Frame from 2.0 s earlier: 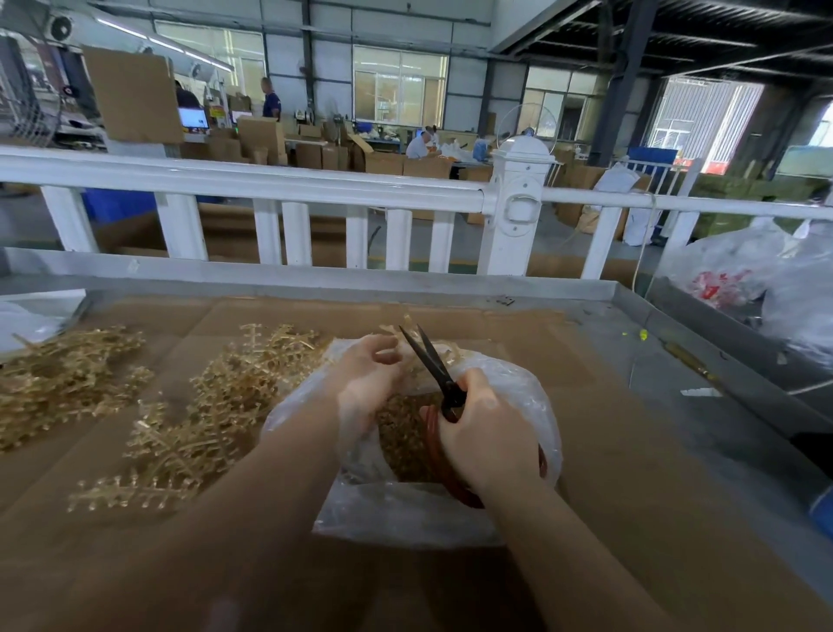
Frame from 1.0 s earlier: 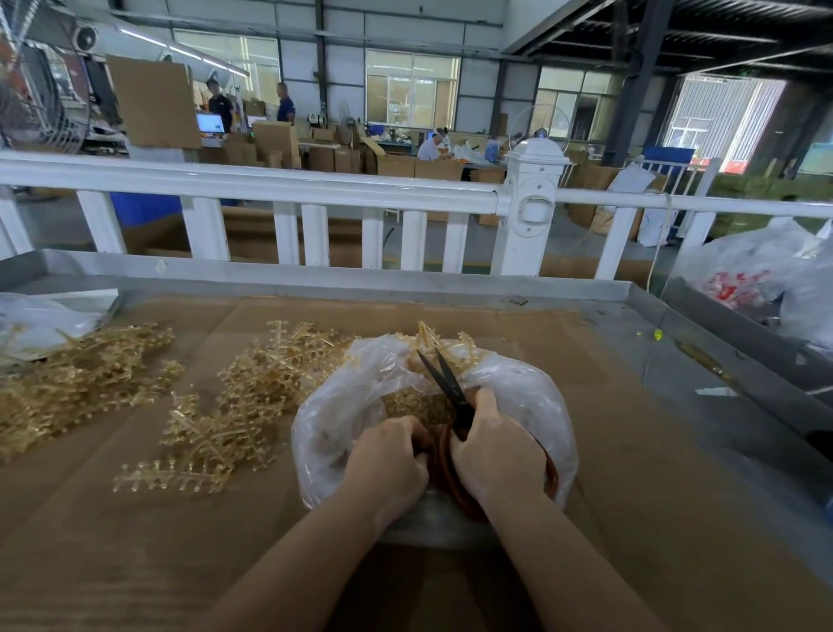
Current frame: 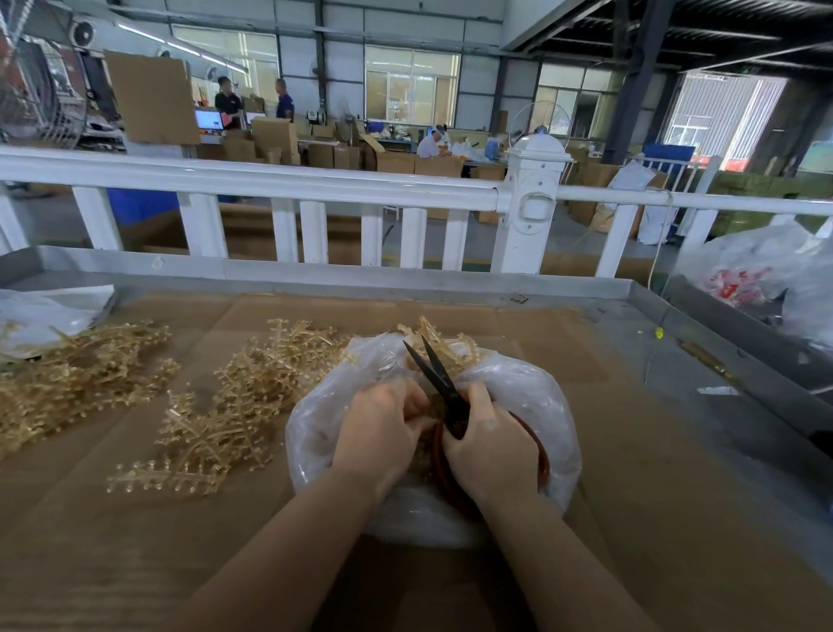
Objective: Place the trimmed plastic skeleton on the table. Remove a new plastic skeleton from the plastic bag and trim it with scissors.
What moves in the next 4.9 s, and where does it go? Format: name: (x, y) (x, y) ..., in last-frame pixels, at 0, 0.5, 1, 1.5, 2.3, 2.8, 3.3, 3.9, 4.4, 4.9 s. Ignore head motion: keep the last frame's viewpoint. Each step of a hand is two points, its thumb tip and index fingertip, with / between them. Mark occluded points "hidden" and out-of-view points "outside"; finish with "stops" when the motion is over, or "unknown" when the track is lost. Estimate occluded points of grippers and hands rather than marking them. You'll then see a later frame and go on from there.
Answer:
scissors with red handles: (454, 407) (456, 406) (456, 407) (457, 408) (467, 403) (472, 367) (487, 356) (478, 353) (465, 358) (454, 405)
golden plastic skeleton with beads: (310, 347) (310, 344) (320, 327) (330, 303) (393, 375) (419, 369) (439, 383) (435, 386) (414, 386) (384, 382)
left hand: (422, 405)/(428, 398) (324, 375)/(332, 350) (317, 326)/(304, 323) (338, 296)/(331, 300) (384, 377)/(398, 378) (419, 384)/(412, 366) (411, 383)/(414, 369) (459, 397)/(430, 379) (449, 416)/(445, 392) (407, 388)/(403, 382)
right hand: (440, 407)/(457, 380) (436, 408)/(459, 375) (437, 407)/(459, 378) (436, 407)/(460, 378) (451, 410)/(468, 382) (445, 371)/(457, 352) (463, 362)/(477, 345) (459, 362)/(469, 339) (439, 372)/(449, 346) (427, 423)/(445, 392)

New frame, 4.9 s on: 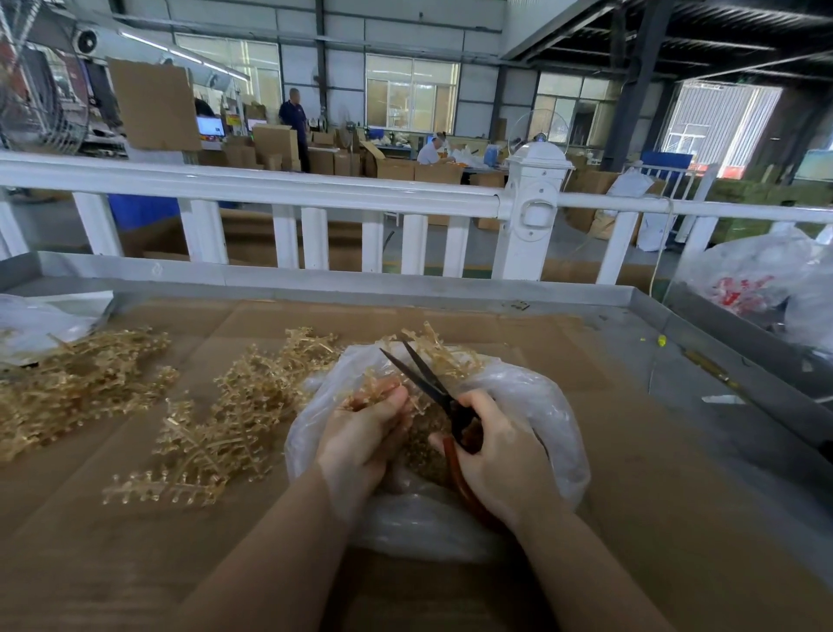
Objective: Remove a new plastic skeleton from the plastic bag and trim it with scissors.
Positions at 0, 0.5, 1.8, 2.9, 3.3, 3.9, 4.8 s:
scissors with red handles: (457, 414) (452, 422) (448, 427) stops
golden plastic skeleton with beads: (385, 390) (367, 394) (366, 398) (367, 397) (367, 397) (370, 395) (384, 403)
left hand: (409, 397)/(405, 390) (392, 392)/(383, 378) (388, 396)/(378, 376) (384, 396)/(381, 381) (387, 397)/(387, 384) (393, 396)/(389, 379) (400, 396)/(412, 389)
right hand: (430, 433)/(448, 400) (428, 447)/(444, 409) (421, 454)/(440, 414) (419, 458)/(439, 418) (415, 459)/(437, 432) (416, 454)/(439, 421) (410, 447)/(438, 424)

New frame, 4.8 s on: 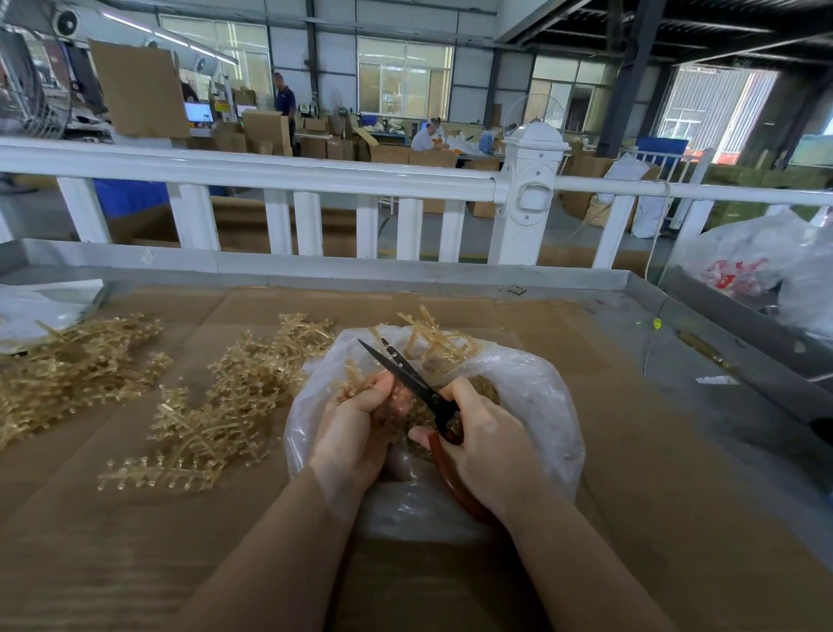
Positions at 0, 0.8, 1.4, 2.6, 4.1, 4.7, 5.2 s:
left hand: (396, 380)/(408, 373) (396, 382)/(394, 380) (385, 376)/(387, 370) (385, 378)/(398, 372) (382, 378)/(393, 373) (383, 378)/(401, 377) (390, 381)/(410, 379)

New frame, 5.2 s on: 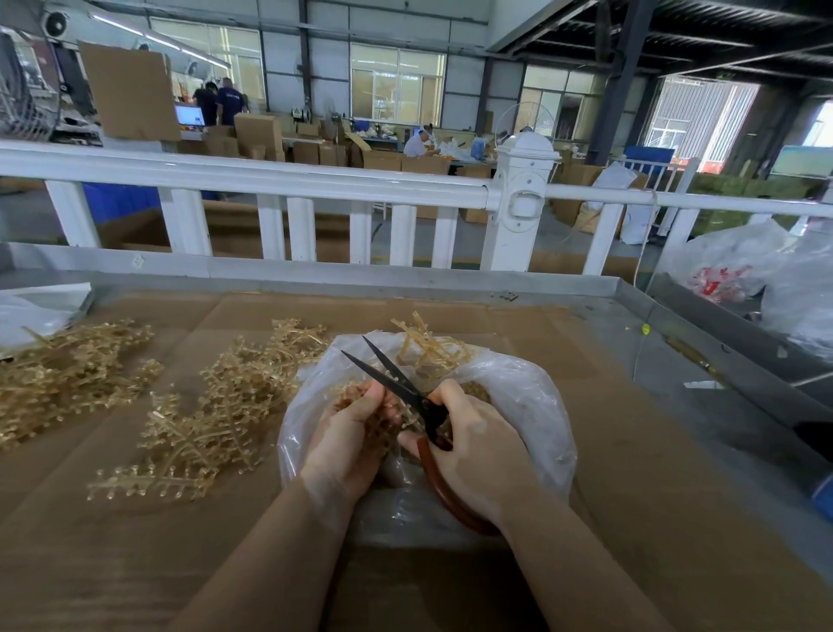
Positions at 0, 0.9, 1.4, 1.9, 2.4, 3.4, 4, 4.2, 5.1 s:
scissors with red handles: (431, 413) (435, 420) (433, 416) (438, 417) (439, 418) (443, 414) (452, 409) (449, 412) (446, 414)
golden plastic skeleton with beads: (376, 401) (381, 405) (382, 406) (384, 407) (386, 405) (391, 401) (376, 389) (374, 385) (374, 376)
left hand: (384, 387)/(404, 385) (378, 388)/(390, 384) (388, 391)/(400, 386) (385, 393)/(393, 387) (393, 398)/(400, 391) (398, 379)/(397, 383) (382, 384)/(376, 380) (379, 378)/(381, 375) (396, 398)/(383, 375)
right hand: (396, 434)/(423, 411) (404, 445)/(424, 418) (399, 434)/(427, 415) (406, 441)/(429, 412) (404, 436)/(430, 414) (420, 432)/(435, 399) (426, 431)/(447, 393) (422, 436)/(441, 397) (414, 441)/(439, 401)

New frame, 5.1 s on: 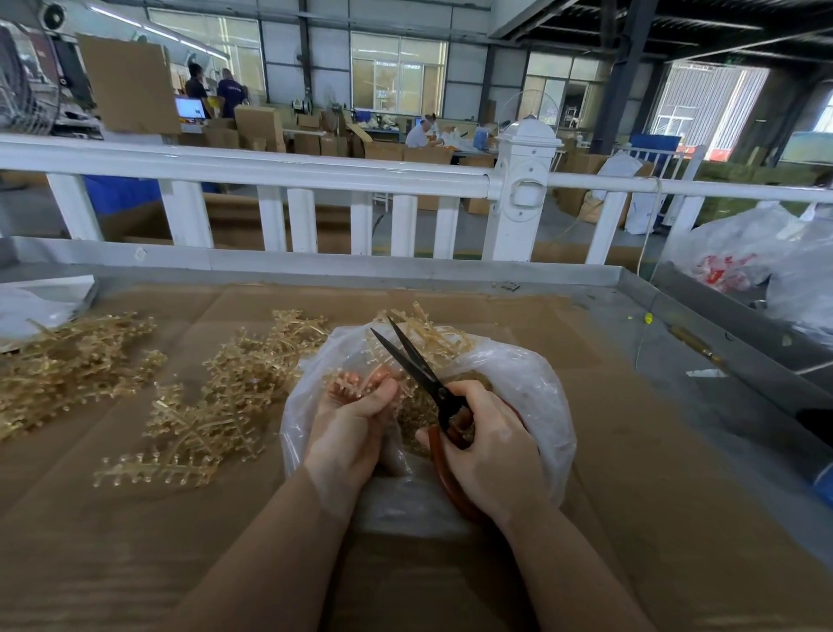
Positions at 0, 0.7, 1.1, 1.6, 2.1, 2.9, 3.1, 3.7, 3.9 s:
golden plastic skeleton with beads: (375, 365) (366, 352) stops
left hand: (396, 387)/(384, 364) (371, 375)/(363, 362) (377, 378)/(371, 367) (378, 381)/(361, 365) (375, 376)/(354, 357) (382, 377)/(375, 360) (376, 380)/(366, 364) (378, 381)/(377, 363) (375, 384)/(373, 365)
right hand: (415, 429)/(440, 389) (403, 445)/(428, 394) (403, 443)/(426, 396) (401, 441)/(424, 395) (402, 440)/(421, 396) (402, 435)/(427, 398) (406, 435)/(427, 395) (407, 441)/(427, 392) (405, 445)/(423, 395)

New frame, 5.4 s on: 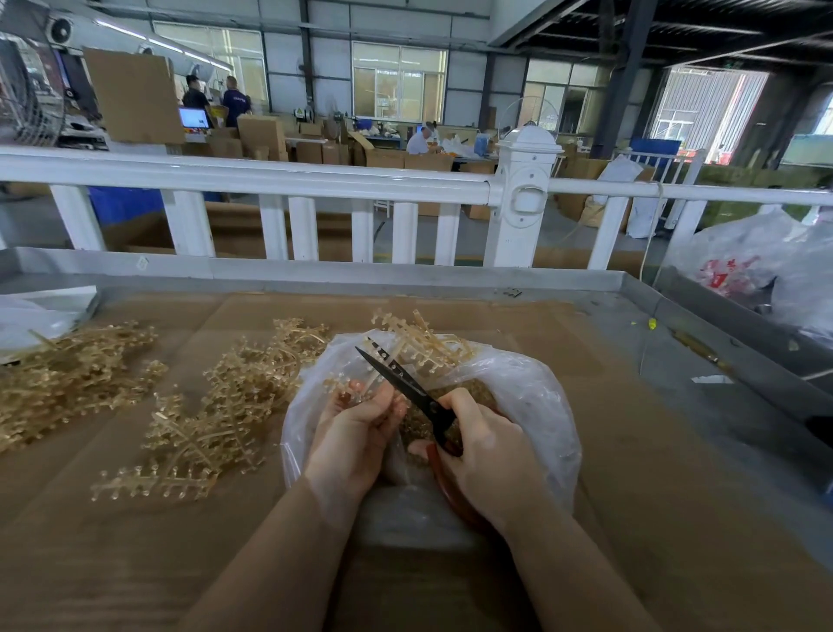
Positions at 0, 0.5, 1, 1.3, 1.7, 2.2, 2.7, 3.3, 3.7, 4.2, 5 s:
scissors with red handles: (439, 416) (437, 416) (438, 415) (437, 416) (437, 415) (436, 415) (453, 403) (454, 402) (436, 415) stops
golden plastic skeleton with beads: (384, 362) (384, 365) (386, 369) (385, 369) (389, 373) (377, 373) (355, 377) (361, 373) (370, 380) stops
left hand: (394, 396)/(386, 375) (388, 390)/(387, 375) (392, 394)/(396, 377) (392, 394)/(397, 375) (396, 400)/(398, 388) (371, 385)/(383, 371) (360, 375)/(359, 368) (365, 376)/(360, 369) (370, 381)/(378, 369) (372, 380)/(387, 368) (371, 387)/(382, 376)
right hand: (408, 438)/(431, 402) (406, 444)/(429, 401) (407, 440)/(429, 399) (409, 435)/(429, 395) (407, 438)/(428, 402) (406, 444)/(427, 401) (424, 428)/(449, 392) (427, 424)/(447, 392) (413, 440)/(430, 399) stops

